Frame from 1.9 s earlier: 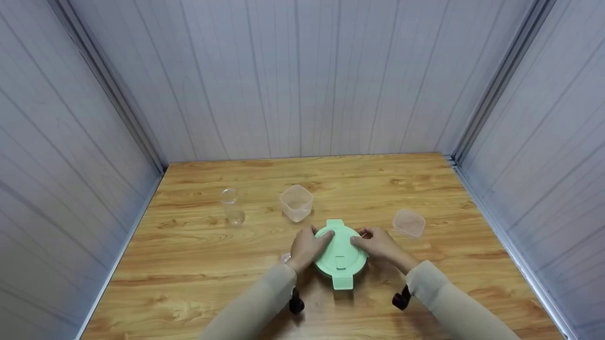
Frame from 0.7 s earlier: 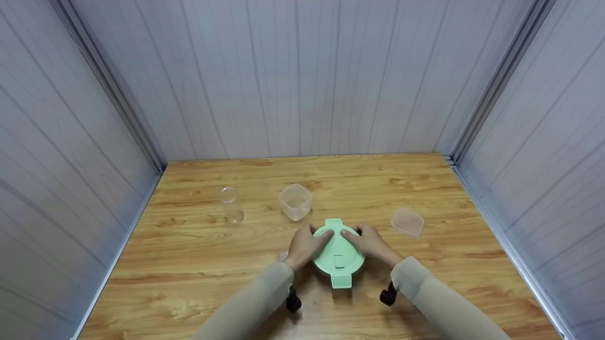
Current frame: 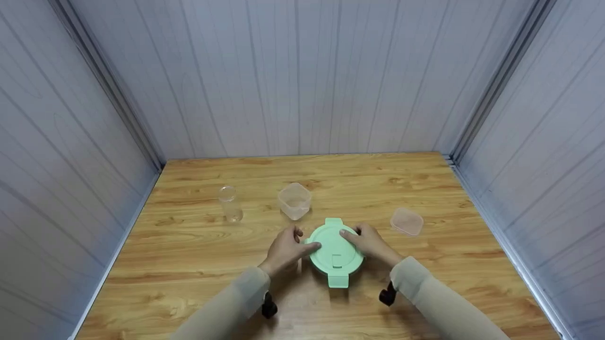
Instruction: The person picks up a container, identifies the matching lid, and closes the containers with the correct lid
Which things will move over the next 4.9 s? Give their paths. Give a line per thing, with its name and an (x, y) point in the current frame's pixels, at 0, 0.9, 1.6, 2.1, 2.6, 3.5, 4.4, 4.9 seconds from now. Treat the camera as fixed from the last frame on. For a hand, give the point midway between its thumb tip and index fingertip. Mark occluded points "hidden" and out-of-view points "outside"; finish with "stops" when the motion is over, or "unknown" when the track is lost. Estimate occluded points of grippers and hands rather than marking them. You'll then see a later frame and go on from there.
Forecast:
right hand: (341, 233) (341, 234) (342, 234) (344, 235) (344, 235) (335, 217) (335, 220) (342, 221)

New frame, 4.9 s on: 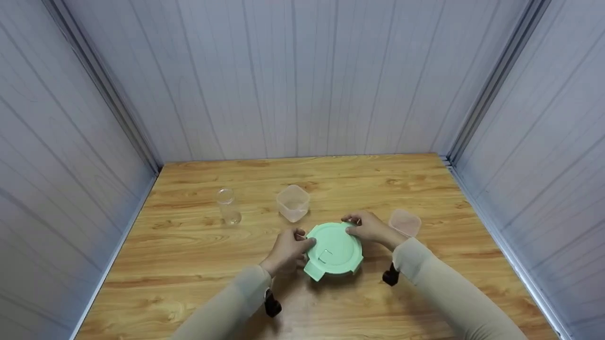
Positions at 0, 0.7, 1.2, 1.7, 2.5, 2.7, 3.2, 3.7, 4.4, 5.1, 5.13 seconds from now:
right hand: (341, 223) (355, 229) (358, 234) (357, 235) (359, 236) (358, 236) (358, 237) (357, 236) (357, 236) (352, 227) (352, 227)

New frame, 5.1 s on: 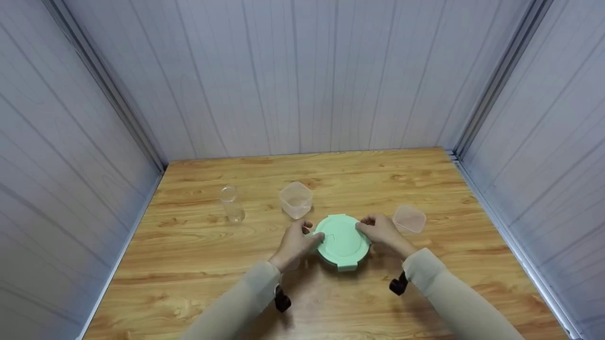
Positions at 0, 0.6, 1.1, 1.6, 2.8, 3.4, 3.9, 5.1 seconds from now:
round container with green lid: (342, 241) (342, 241) (341, 241) (341, 241) (341, 241) (341, 241) (341, 242) (349, 215)
left hand: (315, 229) (312, 235) (316, 240) (316, 240) (317, 239) (318, 236) (318, 237) (323, 208)
right hand: (355, 223) (346, 225) (346, 224) (346, 225) (346, 224) (356, 231) (359, 233) (368, 206)

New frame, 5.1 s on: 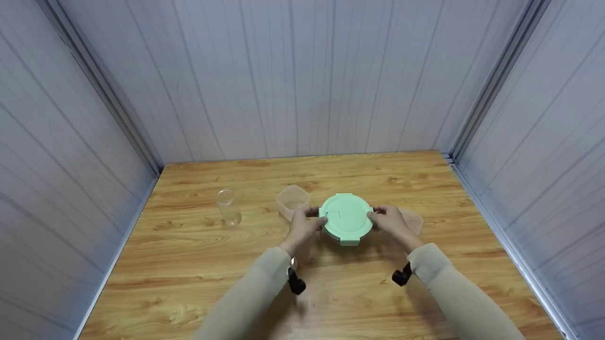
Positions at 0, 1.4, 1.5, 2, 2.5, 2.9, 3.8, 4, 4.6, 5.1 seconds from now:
round container with green lid: (346, 218) (353, 206) stops
left hand: (321, 211) (331, 202) (331, 202) (331, 202) (329, 208) (323, 212) (304, 208) (295, 205) (283, 201) (280, 199)
right hand: (365, 209) (372, 196) stops

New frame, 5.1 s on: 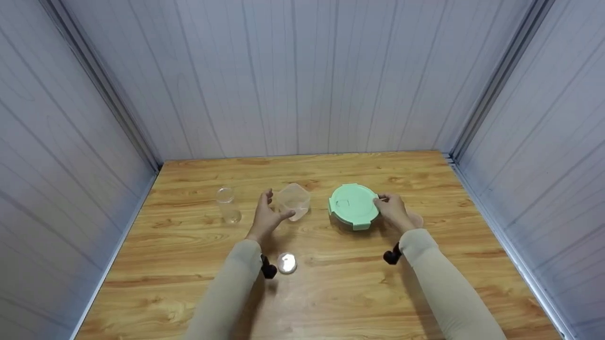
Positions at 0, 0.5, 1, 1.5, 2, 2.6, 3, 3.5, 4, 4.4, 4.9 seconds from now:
clear square plastic container: (294, 202) (294, 202) (294, 202) (294, 203) (296, 211) (304, 219) (311, 227) (320, 242) (325, 256) stops
left hand: (280, 197) (284, 198) (286, 198) (287, 200) (288, 208) (296, 217) (302, 225) (311, 240) (317, 253) stops

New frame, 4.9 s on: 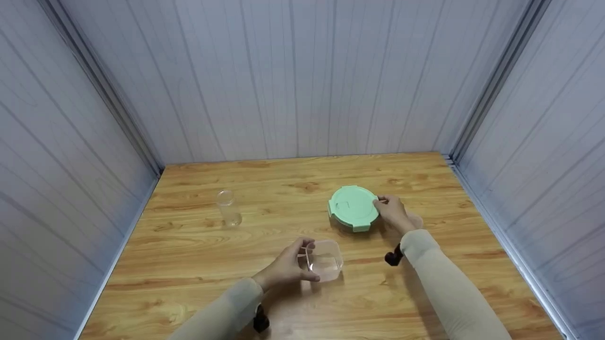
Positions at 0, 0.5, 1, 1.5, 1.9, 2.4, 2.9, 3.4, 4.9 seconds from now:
left hand: (315, 259) (315, 260) (315, 259) (315, 258) (313, 256) (311, 257) (307, 252) (306, 240) (320, 218)
right hand: (373, 196) (377, 199) (390, 203) (400, 209) (406, 214) (406, 216) (406, 215) (405, 215) (407, 204)

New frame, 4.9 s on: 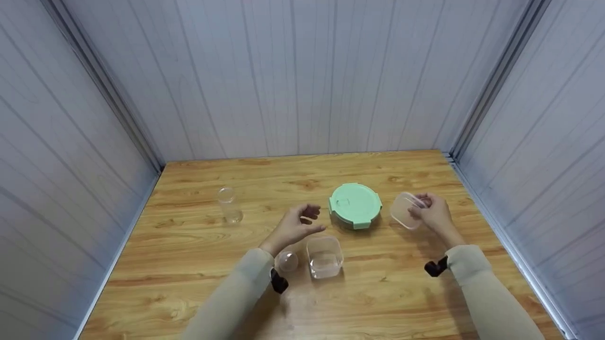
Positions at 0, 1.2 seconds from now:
clear square plastic lid: (408, 211) (386, 208)
right hand: (407, 201) (385, 200)

